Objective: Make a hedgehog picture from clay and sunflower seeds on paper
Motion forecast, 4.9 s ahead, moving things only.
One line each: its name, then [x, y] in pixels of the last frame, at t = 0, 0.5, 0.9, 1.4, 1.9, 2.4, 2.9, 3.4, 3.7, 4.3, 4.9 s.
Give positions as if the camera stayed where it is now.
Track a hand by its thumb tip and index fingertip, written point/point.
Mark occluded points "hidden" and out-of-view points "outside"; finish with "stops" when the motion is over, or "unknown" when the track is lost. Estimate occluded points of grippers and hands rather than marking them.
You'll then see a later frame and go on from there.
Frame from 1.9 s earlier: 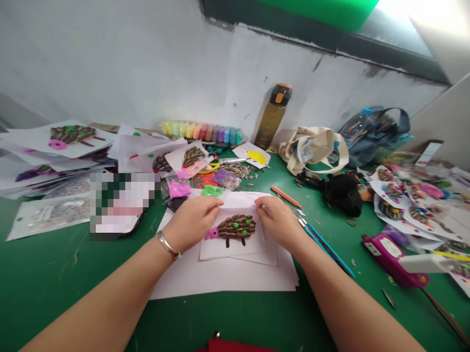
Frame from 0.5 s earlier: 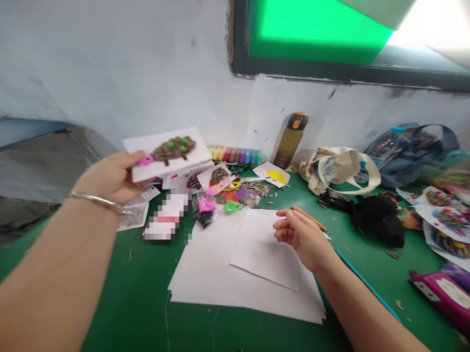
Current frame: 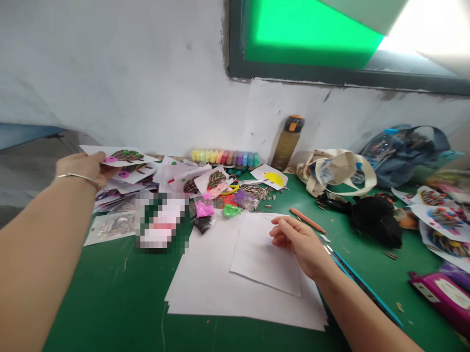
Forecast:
finished hedgehog picture with pink head: [121, 156] [130, 162] stops
bag of pink clay: [204, 209] [204, 209] [204, 209] [204, 209] [204, 209] [204, 209] [212, 210] [210, 209] [216, 212] [223, 221] [221, 220]
bag of black clay: [203, 224] [203, 224] [203, 224] [203, 224] [203, 224] [201, 222] [200, 220] [198, 218] [206, 229] [209, 229] [211, 229]
right hand: [279, 219]/[273, 223] [277, 223]/[272, 226] [283, 234]/[276, 224] [270, 247]/[260, 234] [262, 250]/[250, 245] [258, 248]/[250, 245] [261, 242]/[252, 240] [248, 221]/[240, 199] [250, 221]/[237, 210] [237, 216]/[234, 221] [230, 224]/[227, 224]

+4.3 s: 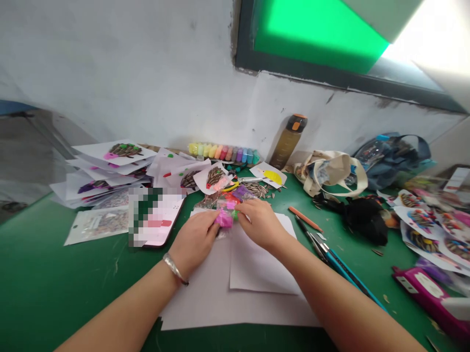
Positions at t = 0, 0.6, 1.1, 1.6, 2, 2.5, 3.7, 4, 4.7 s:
bag of purple clay: [242, 194] [242, 194] [242, 194] [243, 190] [244, 184] [239, 214] [223, 204] [238, 205] [227, 203]
left hand: [217, 221]/[222, 213] [212, 211]/[210, 207] [208, 206]/[208, 213] [210, 201]/[211, 198] [213, 200]/[215, 195] [237, 214]/[233, 205] [217, 202]/[212, 196] [232, 217]/[233, 203] [261, 276]/[265, 266]
right hand: [240, 214]/[236, 219] [232, 222]/[228, 222] [231, 224]/[225, 220] [252, 193]/[254, 191] [255, 190]/[252, 190] [257, 222]/[253, 215] [325, 220]/[320, 226] [343, 245]/[337, 249] [307, 223]/[293, 210]

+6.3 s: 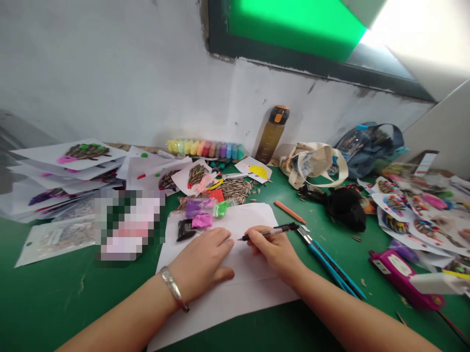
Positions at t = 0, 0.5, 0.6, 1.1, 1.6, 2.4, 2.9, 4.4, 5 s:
black pen: [270, 232] [276, 239] [276, 239] [271, 242] [269, 244] [268, 243] [268, 244] [269, 239] [279, 232]
left hand: [231, 274]/[235, 250] [231, 273]/[236, 244] [231, 273]/[235, 241] [230, 274]/[234, 241] [231, 276]/[235, 242] [230, 276]/[235, 243] [231, 276]/[236, 244] [231, 276]/[235, 241] [231, 273]/[234, 240]
right hand: [249, 234]/[245, 239] [257, 240]/[256, 243] [256, 239]/[255, 244] [252, 243]/[250, 247] [249, 245]/[247, 249] [249, 244]/[247, 249] [249, 245]/[247, 250] [250, 241]/[247, 245] [261, 233]/[259, 238]

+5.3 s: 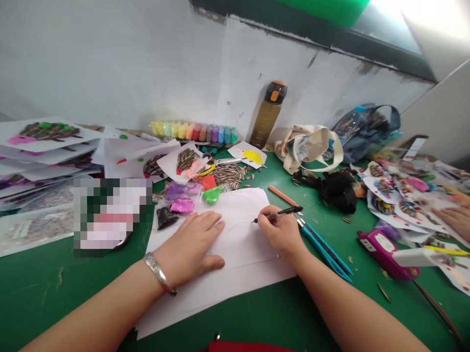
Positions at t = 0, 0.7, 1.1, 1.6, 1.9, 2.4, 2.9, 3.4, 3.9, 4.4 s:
black pen: [278, 214] [281, 210] [267, 231] [262, 233] [261, 233] [265, 228] [274, 215] [278, 209] [280, 207] [285, 211]
right hand: [261, 217]/[260, 223] [269, 220]/[270, 226] [248, 233]/[245, 237] [242, 235]/[239, 238] [241, 236]/[238, 241] [248, 236]/[247, 241] [264, 229]/[264, 234] [269, 221]/[270, 226] [269, 217]/[270, 222] unknown

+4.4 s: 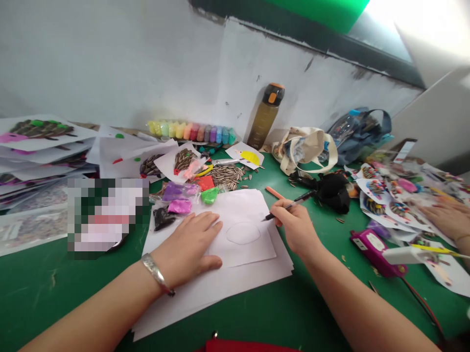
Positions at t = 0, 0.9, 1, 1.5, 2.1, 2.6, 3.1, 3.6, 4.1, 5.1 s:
black pen: [281, 211] [292, 220] [287, 227] [262, 235] [258, 237] [256, 238] [252, 242] [252, 244] [255, 241] [267, 225]

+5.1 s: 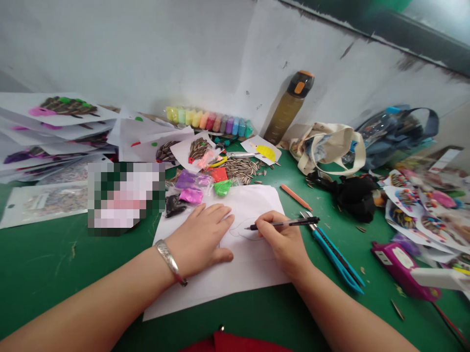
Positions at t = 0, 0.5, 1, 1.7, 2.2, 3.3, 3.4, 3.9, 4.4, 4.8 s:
black pen: [283, 224] [297, 215] [283, 225] [284, 223] [282, 224] [298, 215] [303, 218] [301, 232] stops
right hand: [260, 222]/[259, 231] [275, 218]/[276, 225] [263, 231]/[262, 238] [265, 232]/[266, 239] [263, 232]/[263, 239] [277, 224]/[277, 231] [282, 225]/[282, 232] [276, 233]/[277, 240] [276, 234]/[275, 241] [277, 236]/[278, 243]

